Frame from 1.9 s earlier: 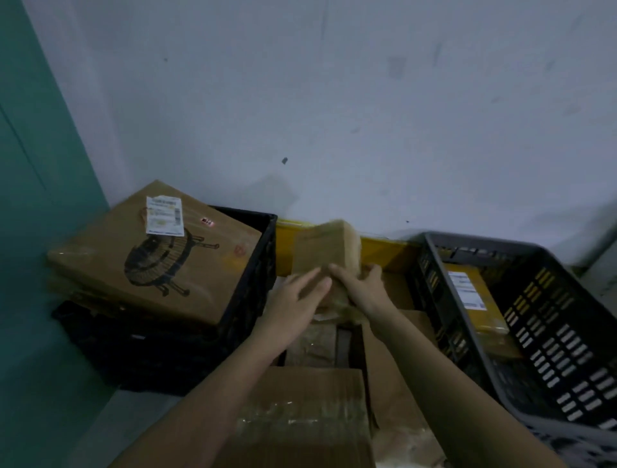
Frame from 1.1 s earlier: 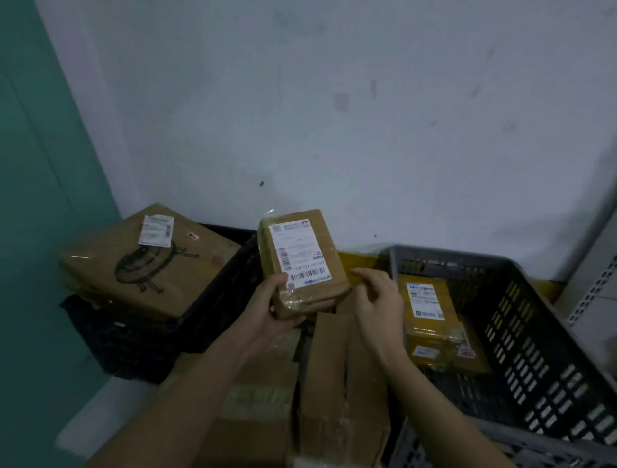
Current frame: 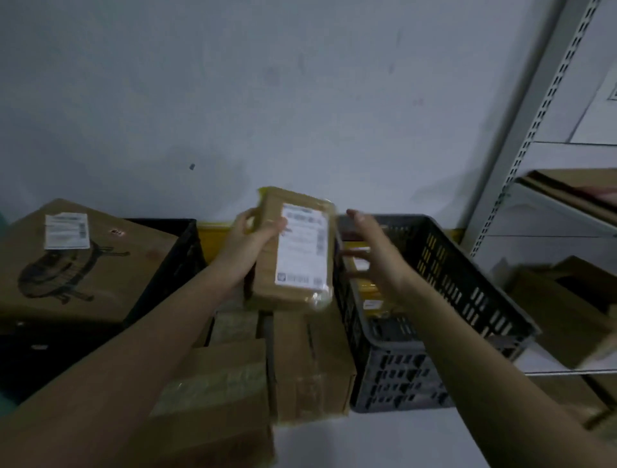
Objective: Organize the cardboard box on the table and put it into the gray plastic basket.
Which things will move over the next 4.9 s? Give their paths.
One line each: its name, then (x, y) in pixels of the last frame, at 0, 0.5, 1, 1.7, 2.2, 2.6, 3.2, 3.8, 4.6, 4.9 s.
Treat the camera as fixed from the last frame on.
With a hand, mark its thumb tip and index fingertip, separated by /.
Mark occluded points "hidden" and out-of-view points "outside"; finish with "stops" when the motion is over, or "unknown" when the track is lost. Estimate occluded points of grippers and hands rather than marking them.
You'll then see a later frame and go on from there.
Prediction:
taped brown box with white shipping label: (293, 251) (390, 237) (427, 245) (407, 269) (408, 266) (409, 276) stops
small box with pale label and red sticker: hidden (267, 269) (267, 269) (267, 269) (267, 269) (267, 269) (267, 269) (264, 266) (255, 258) (266, 218)
left hand: (286, 220)/(269, 208) (363, 217)/(345, 215) (362, 284)/(354, 256) (353, 289)/(348, 262) (360, 286)/(353, 262) (365, 278)/(355, 256) (255, 275)/(241, 265) (233, 280)/(225, 275) (223, 254)/(224, 262) (243, 199)/(244, 203)
right hand: (352, 216)/(344, 213) (419, 249)/(418, 241) (440, 247)/(449, 239) (401, 284)/(399, 272) (406, 292)/(401, 268) (390, 264)/(384, 255) (288, 263)/(284, 255) (249, 267)/(265, 251) (263, 241)/(259, 254) (291, 217)/(275, 224)

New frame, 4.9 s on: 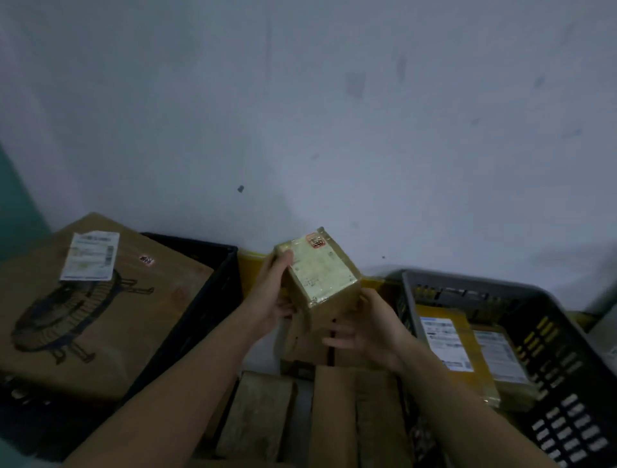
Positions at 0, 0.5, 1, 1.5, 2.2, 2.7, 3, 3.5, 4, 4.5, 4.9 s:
small box with pale label and red sticker: (320, 277) (423, 248) (493, 281) (539, 314) (476, 333) (480, 331) (508, 332) stops
small box marked 4-6: (215, 404) (215, 404) (215, 404) (215, 404) (215, 404) (215, 404) (215, 404) (215, 404) (201, 413) (224, 421) (222, 411)
left hand: (294, 253)/(295, 253) (419, 227)/(405, 226) (549, 245)/(518, 257) (489, 373)/(437, 342) (473, 379)/(446, 349) (479, 381)/(448, 348) (477, 369)/(444, 343) (253, 367)/(244, 341) (173, 391)/(184, 354) (164, 379)/(177, 354) (164, 381)/(175, 357)
right hand: (356, 285)/(331, 288) (497, 269)/(481, 262) outside/(608, 306) outside (535, 345)/(532, 350) (524, 354)/(540, 355) (526, 348)/(517, 336) (331, 367)/(325, 361) (185, 394)/(194, 381) (199, 403)/(214, 370) (190, 379)/(219, 365)

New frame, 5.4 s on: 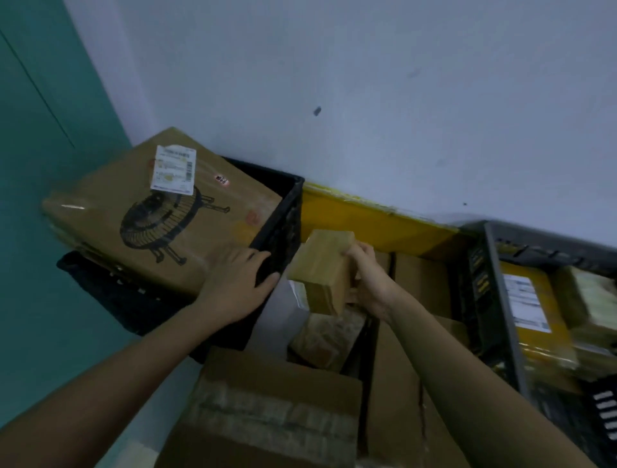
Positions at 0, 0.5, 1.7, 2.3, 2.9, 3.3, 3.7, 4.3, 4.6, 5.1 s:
small box marked 4-6: (322, 270) (418, 258) (541, 291) (491, 259) (520, 259) (523, 265) stops
worn taped box with yellowish label: (330, 338) (330, 338) (330, 338) (330, 338) (330, 338) (330, 338) (327, 340) (305, 312) (312, 287) (425, 275)
left hand: (279, 271)/(269, 249) (475, 276)/(423, 230) (550, 355)/(535, 305) (531, 354)/(531, 304) (510, 326)/(483, 295) (314, 285)/(300, 262) (279, 259)/(283, 239) (271, 256)/(277, 247) (271, 250)/(275, 242) (379, 213)/(409, 234)
right hand: (340, 246)/(347, 244) (480, 269)/(476, 239) (606, 318)/(602, 322) (531, 276)/(535, 281) (558, 252)/(559, 250) (353, 297)/(355, 299) (306, 315)/(335, 298) (298, 282)/(324, 270) (332, 258)/(335, 264) (458, 269)/(426, 258)

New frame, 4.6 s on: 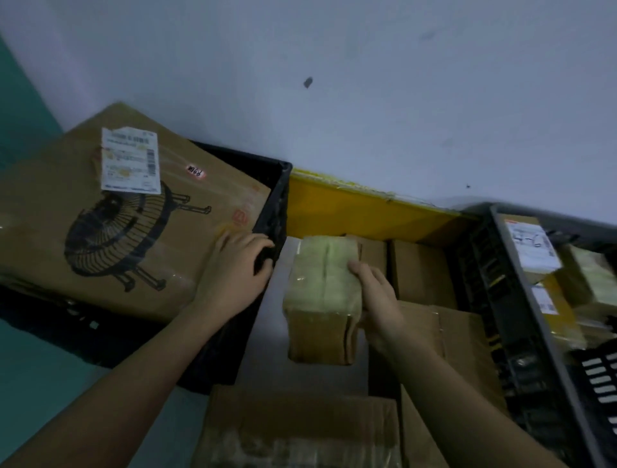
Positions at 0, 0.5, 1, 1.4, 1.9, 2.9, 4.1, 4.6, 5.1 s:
worn taped box with yellowish label: (324, 297) (505, 295) outside outside outside (548, 426) hidden hidden (549, 411)
flat box with barcode label and red-edged sticker: (371, 254) (371, 254) (371, 254) (371, 254) (371, 254) (371, 254) (371, 254) (373, 267) (390, 219)
left hand: (269, 257)/(273, 246) (462, 225)/(477, 244) outside/(584, 244) outside/(581, 280) (574, 384)/(543, 327) (572, 382)/(575, 342) (367, 285)/(347, 266) (363, 276)/(347, 271) (385, 249)/(361, 219)
right hand: (347, 262)/(346, 267) (521, 276)/(477, 264) outside outside outside (573, 394)/(566, 388) (409, 283)/(416, 273) (403, 287)/(405, 283) (413, 236)/(414, 232)

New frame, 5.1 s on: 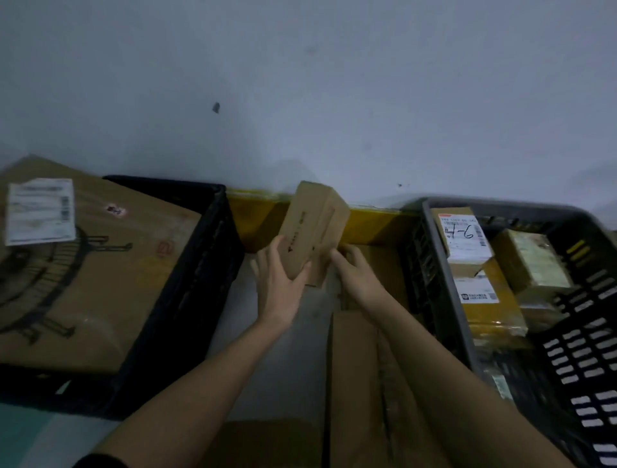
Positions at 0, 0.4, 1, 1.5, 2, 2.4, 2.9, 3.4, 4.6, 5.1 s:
flat box with barcode label and red-edged sticker: (313, 232) (383, 232) (513, 310) (593, 359) outside outside outside outside (544, 416) (539, 395)
left hand: (309, 263)/(282, 236) (375, 290)/(358, 244) (479, 333)/(465, 241) (609, 388)/(478, 226) outside/(611, 313) outside outside outside/(578, 356) (488, 364)/(465, 322) (507, 367)/(473, 334)
right hand: (330, 247)/(342, 241) (407, 255)/(388, 242) outside outside outside outside outside outside (551, 409)/(533, 395) (600, 401)/(557, 376)

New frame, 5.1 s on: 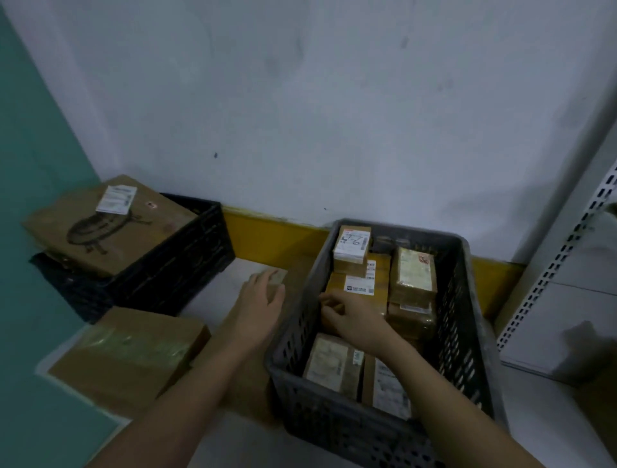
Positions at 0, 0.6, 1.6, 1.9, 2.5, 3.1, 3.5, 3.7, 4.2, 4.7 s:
larger box with blue-and-white label: hidden (289, 254) (299, 280) (289, 267) (258, 191) (282, 184) (327, 203) (372, 246) (404, 356) (406, 368)
left hand: (282, 281)/(278, 268) (228, 255)/(230, 245) (279, 267)/(284, 271) (267, 248)/(272, 253) (253, 205)/(248, 177) (241, 195)/(239, 173) (295, 230)/(281, 196) (311, 253)/(315, 234) (321, 332)/(323, 310) (318, 333)/(322, 311)
right hand: (323, 304)/(314, 295) (243, 254)/(242, 253) (294, 270)/(320, 269) (298, 251)/(309, 246) (256, 177)/(266, 203) (318, 189)/(294, 206) (340, 213)/(353, 210) (387, 254)/(392, 252) (418, 365)/(448, 356) (377, 380)/(378, 342)

